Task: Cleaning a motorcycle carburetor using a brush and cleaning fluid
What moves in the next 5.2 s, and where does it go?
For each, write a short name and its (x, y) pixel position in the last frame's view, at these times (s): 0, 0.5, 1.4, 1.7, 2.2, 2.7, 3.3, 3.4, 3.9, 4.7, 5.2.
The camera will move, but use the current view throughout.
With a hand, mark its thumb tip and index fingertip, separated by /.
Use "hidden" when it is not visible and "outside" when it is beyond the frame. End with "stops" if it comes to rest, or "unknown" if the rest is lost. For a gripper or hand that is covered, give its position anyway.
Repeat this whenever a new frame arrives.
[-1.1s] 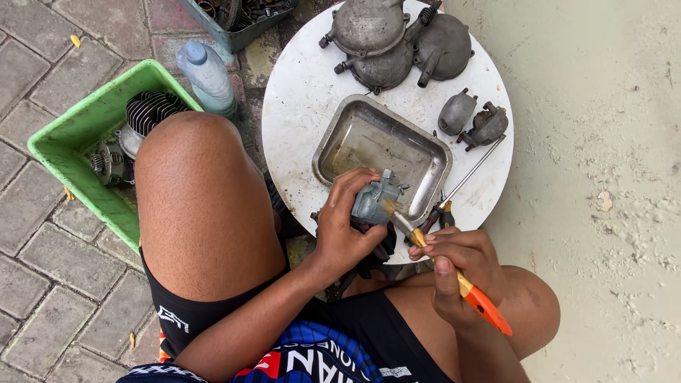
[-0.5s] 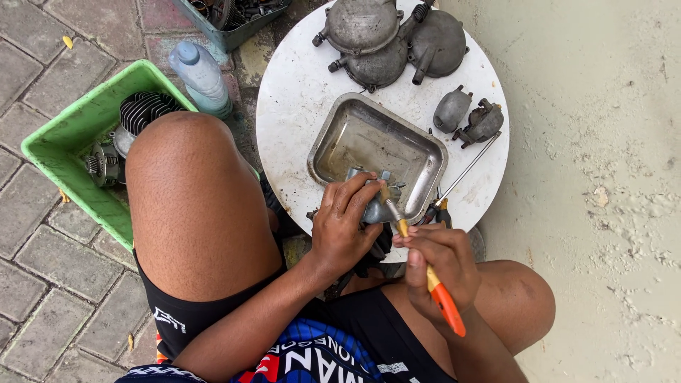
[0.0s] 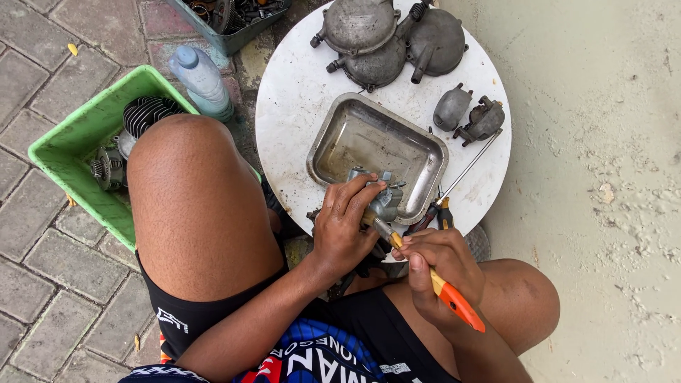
gray metal carburetor body: (380, 199) (381, 201) (364, 197) (361, 193) (364, 195) (345, 199) (338, 213) (344, 218) (363, 227) (378, 239) (383, 246)
orange-handled paintbrush: (426, 271) (430, 271) (443, 265) (461, 233) (418, 272) (395, 288) (432, 287) (446, 279) (459, 286) (463, 299) (467, 292)
left hand: (365, 218)/(381, 184) (373, 219)/(378, 187) (378, 214)/(359, 173) (342, 184)/(361, 165) (342, 180)/(361, 178) (339, 190)/(362, 173) (348, 197)/(372, 196) (353, 202)/(377, 200) (364, 213)/(383, 207) (368, 231)/(391, 214) (371, 239)/(397, 226)
right hand: (417, 256)/(404, 253) (417, 261)/(399, 261) (442, 256)/(420, 259) (463, 225)/(446, 227) (406, 265)/(399, 256) (383, 286)/(379, 277) (433, 281)/(411, 280) (449, 267)/(432, 266) (467, 275)/(451, 268) (471, 291)/(451, 281) (465, 276)/(443, 277)

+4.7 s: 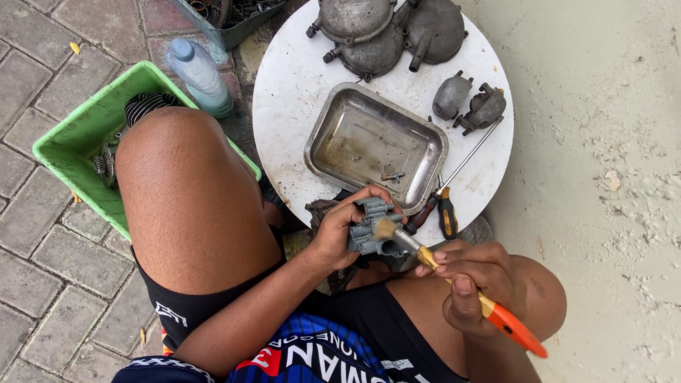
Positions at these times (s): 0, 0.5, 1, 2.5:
gray metal carburetor body: (375, 229) (380, 237) (399, 235) (368, 168)
orange-handled paintbrush: (458, 285) (462, 279) (484, 253) (388, 202)
left hand: (364, 221)/(388, 204) (368, 230)/(395, 217) (390, 233)/(409, 212) (351, 143)/(357, 145)
right hand: (466, 277)/(446, 268) (460, 263)/(439, 264) (483, 232)/(466, 238) (375, 175)/(369, 182)

